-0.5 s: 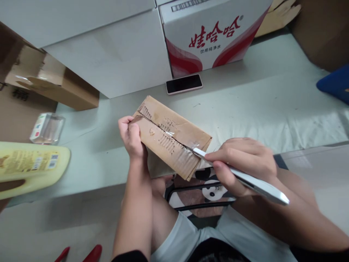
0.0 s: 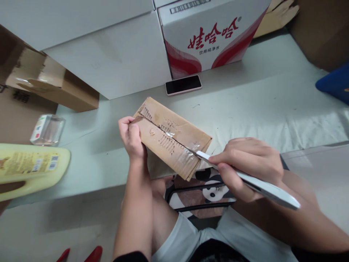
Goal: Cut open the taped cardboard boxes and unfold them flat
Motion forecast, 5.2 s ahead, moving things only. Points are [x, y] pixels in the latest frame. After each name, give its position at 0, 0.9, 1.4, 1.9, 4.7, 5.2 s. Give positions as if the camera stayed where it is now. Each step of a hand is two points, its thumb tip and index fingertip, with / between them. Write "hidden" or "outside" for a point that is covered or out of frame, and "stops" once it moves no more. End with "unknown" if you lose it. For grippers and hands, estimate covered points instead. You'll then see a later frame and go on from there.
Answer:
white utility knife: [245, 178] [218, 121] stops
small brown cardboard box: [172, 138] [162, 149] [152, 161] [180, 140] [161, 116] [202, 75]
left hand: [135, 123]/[132, 123] [98, 133]/[118, 140] unknown
right hand: [220, 163]/[214, 171] [224, 129]/[214, 122] [199, 162]/[187, 156] [210, 155]/[204, 131] [217, 122]/[217, 116] unknown

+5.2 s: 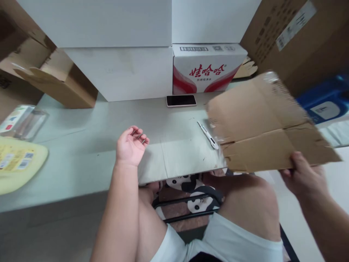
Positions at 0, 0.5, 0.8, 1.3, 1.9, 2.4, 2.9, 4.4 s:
small brown cardboard box: [198, 97] [243, 67] stops
small brown cardboard box: [60, 82] [60, 82] [60, 82] [60, 82] [60, 85] [109, 130] [151, 163] hidden
left hand: [134, 128]/[134, 130] [140, 122]/[142, 124] [130, 124]/[132, 126] [91, 137]/[93, 139] [70, 145]/[71, 149] [32, 167]/[42, 164] [55, 141]/[102, 137] unknown

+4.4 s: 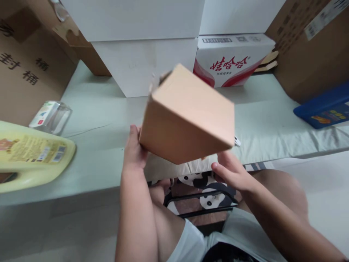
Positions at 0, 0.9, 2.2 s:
white utility knife: [237, 141] [237, 141] [218, 147]

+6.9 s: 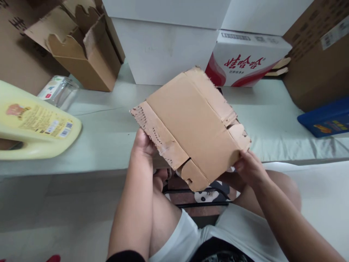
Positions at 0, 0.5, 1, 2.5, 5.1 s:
small brown cardboard box: [188, 127] [237, 98] [289, 66] stops

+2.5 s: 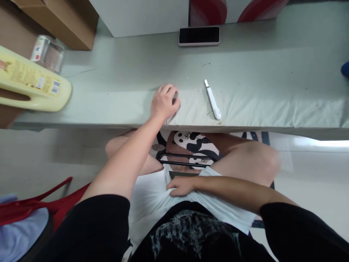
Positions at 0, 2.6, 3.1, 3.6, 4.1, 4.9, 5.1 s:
small brown cardboard box: [65, 22] [65, 22] [65, 22] [65, 22] [65, 22] [45, 32] [80, 66]
left hand: [175, 99]/[178, 94] [176, 103]/[181, 99] [175, 103]/[179, 100] [174, 105]/[177, 100] [109, 58]/[108, 53] outside [13, 46]/outside

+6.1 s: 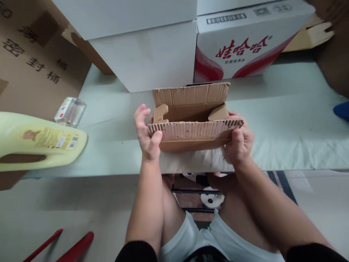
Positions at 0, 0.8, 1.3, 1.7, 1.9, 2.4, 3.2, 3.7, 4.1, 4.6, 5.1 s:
white utility knife: [227, 145] [227, 145] [227, 145] [227, 145] [227, 145] [225, 143] [223, 139] [249, 139] [302, 135] [219, 143] [210, 143]
small brown cardboard box: [192, 122] [196, 128] [173, 112] [184, 96] [187, 106] [198, 109] [183, 136] [195, 135] [199, 137] [197, 139] [195, 139]
left hand: [160, 133]/[153, 114] [166, 129]/[169, 127] [139, 121]/[140, 121] [149, 113]/[164, 113] [152, 114]/[166, 115] [179, 138]/[181, 132] [158, 118]/[154, 112] [171, 115]/[167, 110] [173, 115]/[171, 109] [174, 117]/[173, 110] [175, 117]/[173, 110]
right hand: [233, 131]/[222, 130] [232, 128]/[220, 121] [209, 129]/[196, 121] [205, 139]/[199, 114] [208, 136]/[201, 114] [218, 131]/[213, 118] [222, 143]/[224, 134] [248, 138]/[242, 130] [285, 120]/[271, 119] [204, 137]/[200, 132] [198, 137]/[192, 130]

